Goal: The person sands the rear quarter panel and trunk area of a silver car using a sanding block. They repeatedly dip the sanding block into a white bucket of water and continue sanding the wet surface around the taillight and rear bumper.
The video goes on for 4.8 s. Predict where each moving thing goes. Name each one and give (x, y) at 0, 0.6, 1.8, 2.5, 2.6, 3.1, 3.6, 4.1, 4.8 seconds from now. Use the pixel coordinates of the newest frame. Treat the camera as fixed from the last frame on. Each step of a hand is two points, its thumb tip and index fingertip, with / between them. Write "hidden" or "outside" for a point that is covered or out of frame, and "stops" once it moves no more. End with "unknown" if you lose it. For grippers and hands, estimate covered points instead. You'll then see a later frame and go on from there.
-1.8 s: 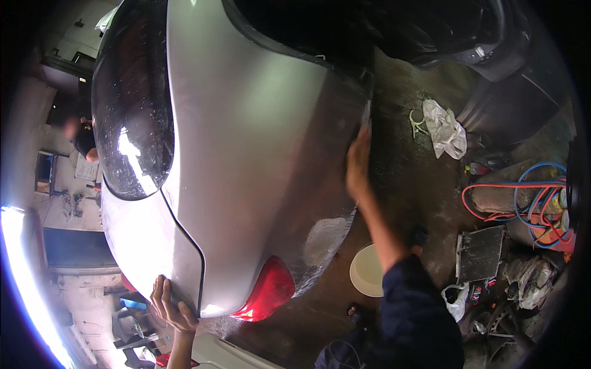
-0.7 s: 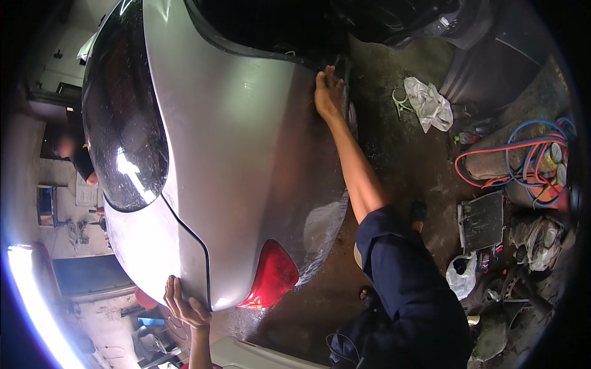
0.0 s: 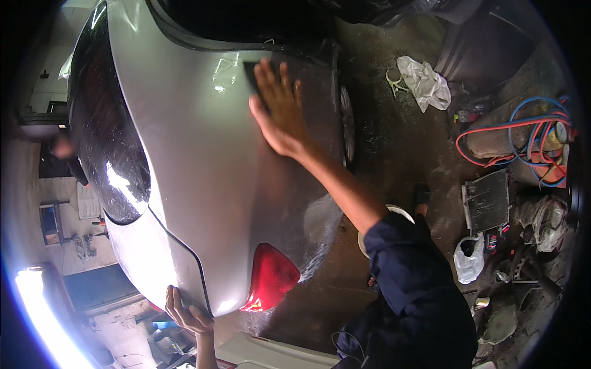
black sanding block: (258, 78) (347, 76) (337, 71) (316, 136) (330, 98) (311, 84) (286, 67) (279, 152) (314, 127)
left hand: (192, 306)/(174, 289) (192, 301)/(174, 282) (190, 300)/(169, 282) (191, 307)/(173, 289) (192, 305)/(174, 286) (194, 301)/(176, 283) (196, 298)/(180, 281) (195, 290)/(180, 274) (192, 290)/(178, 274)
right hand: (260, 91)/(272, 61) (326, 76)/(333, 66) (327, 80)/(333, 66) (312, 135)/(319, 110) (325, 103)/(330, 86) (328, 75)/(336, 68) (283, 83)/(294, 57) (282, 179)/(284, 136) (310, 128)/(315, 113)

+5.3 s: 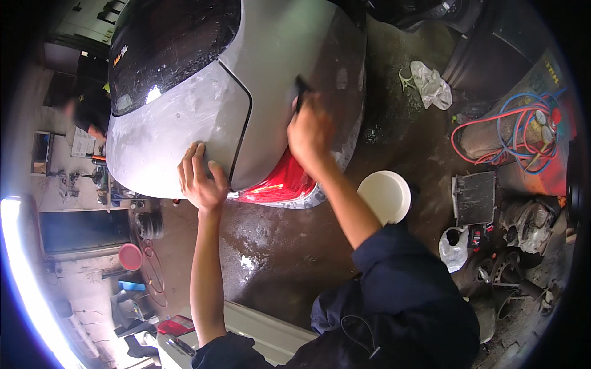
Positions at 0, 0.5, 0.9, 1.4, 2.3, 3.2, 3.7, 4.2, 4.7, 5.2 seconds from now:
black sanding block: (301, 92) (345, 63) (332, 76) (311, 84) (306, 99) (324, 117) (297, 96) (314, 112) (337, 154) (380, 208)
left hand: (208, 162)/(200, 144) (217, 157)/(208, 140) (214, 157)/(206, 140) (207, 161)/(201, 145) (202, 174)/(187, 156) (202, 178)/(185, 161) (202, 176)/(184, 159) (204, 176)/(187, 160) (198, 177)/(181, 160) (185, 147)/(166, 133)
right hand: (299, 97)/(308, 93) (335, 68)/(345, 72) (321, 79)/(333, 77) (300, 89)/(315, 92) (306, 128)/(301, 103) (318, 138)/(311, 120) (294, 129)/(291, 102) (305, 145)/(297, 116) (336, 170)/(331, 153) (380, 209)/(380, 211)

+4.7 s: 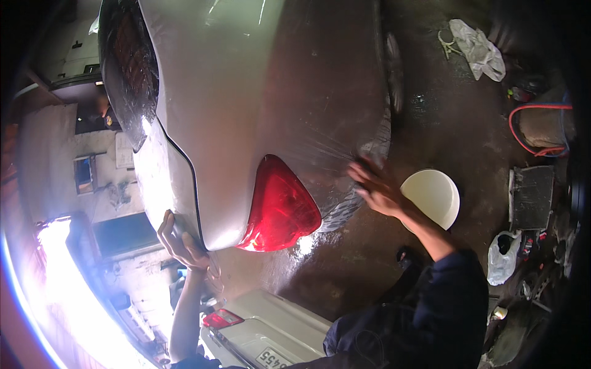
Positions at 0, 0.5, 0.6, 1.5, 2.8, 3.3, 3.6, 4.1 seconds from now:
black sanding block: (360, 169) (428, 203) (433, 206) (290, 141) (269, 113) (291, 55) (327, 42) outside
left hand: (184, 236)/(170, 216) (169, 205)/(152, 190) (175, 196)/(159, 181) (192, 230)/(176, 211) stops
right hand: (359, 189)/(351, 169) (428, 205)/(428, 207) (431, 206)/(432, 208) (278, 156)/(283, 113) (283, 127)/(273, 95) (286, 101)/(273, 77) (302, 80)/(299, 47) (292, 9)/outside

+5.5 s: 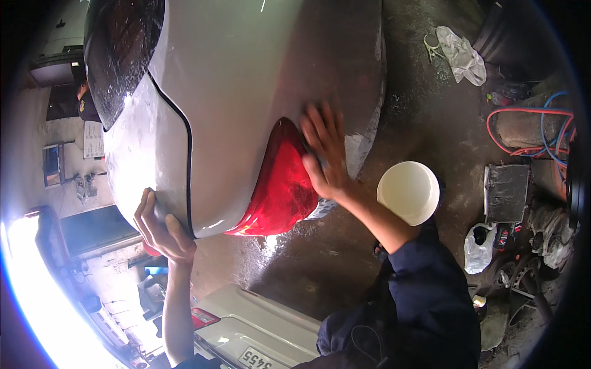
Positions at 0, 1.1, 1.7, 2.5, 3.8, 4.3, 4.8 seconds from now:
black sanding block: (316, 125) (333, 156) (326, 164) (348, 87) (309, 92) (327, 133) (338, 171)
left hand: (169, 215)/(150, 191) (162, 202)/(143, 176) (164, 203)/(146, 180) (158, 206)/(141, 181) (155, 207)/(139, 183) (152, 209)/(137, 183) (150, 206)/(135, 182)
right hand: (306, 155)/(308, 115) (339, 171)/(339, 149) (316, 173)/(323, 144) (334, 105)/(337, 73) (296, 146)/(296, 106) (311, 169)/(314, 134) (314, 195)/(318, 164)

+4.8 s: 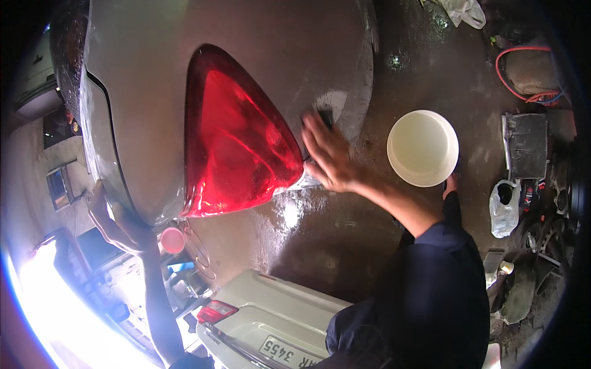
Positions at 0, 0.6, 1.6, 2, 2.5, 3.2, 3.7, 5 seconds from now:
black sanding block: (320, 124) (293, 70) (250, 26) (249, 43) (234, 24) (338, 82) (302, 133) (335, 104)
left hand: (111, 205)/(99, 183) (112, 208)/(100, 184) (114, 208)/(101, 187) (114, 209)/(101, 189) (119, 201)/(103, 182) (117, 198)/(102, 179) (118, 198)/(105, 179) (122, 197)/(106, 176)
right hand: (297, 159)/(292, 119) (281, 128)/(274, 69) (252, 89)/(240, 39) (245, 96)/(228, 47) (231, 78)/(208, 36) (335, 84)/(340, 71) (306, 137)/(320, 120) (333, 108)/(342, 95)

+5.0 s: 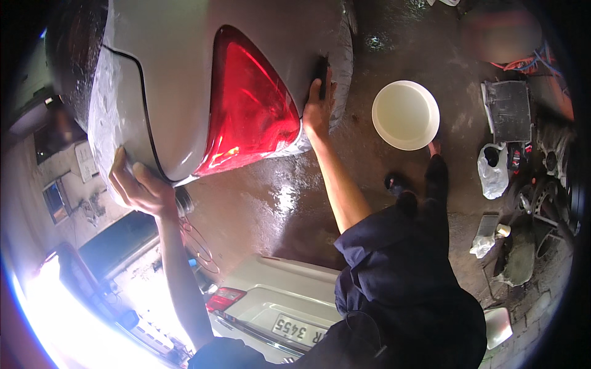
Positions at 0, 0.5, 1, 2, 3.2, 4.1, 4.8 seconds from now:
black sanding block: (321, 76) (368, 85) (330, 73) (320, 82) (316, 100) (315, 94) (313, 92)
right hand: (320, 79)/(326, 69) (365, 92)/(368, 82) (322, 69)/(327, 71) (321, 77)/(319, 85) (312, 110)/(314, 87) (316, 99)/(320, 75) (313, 97)/(314, 85)

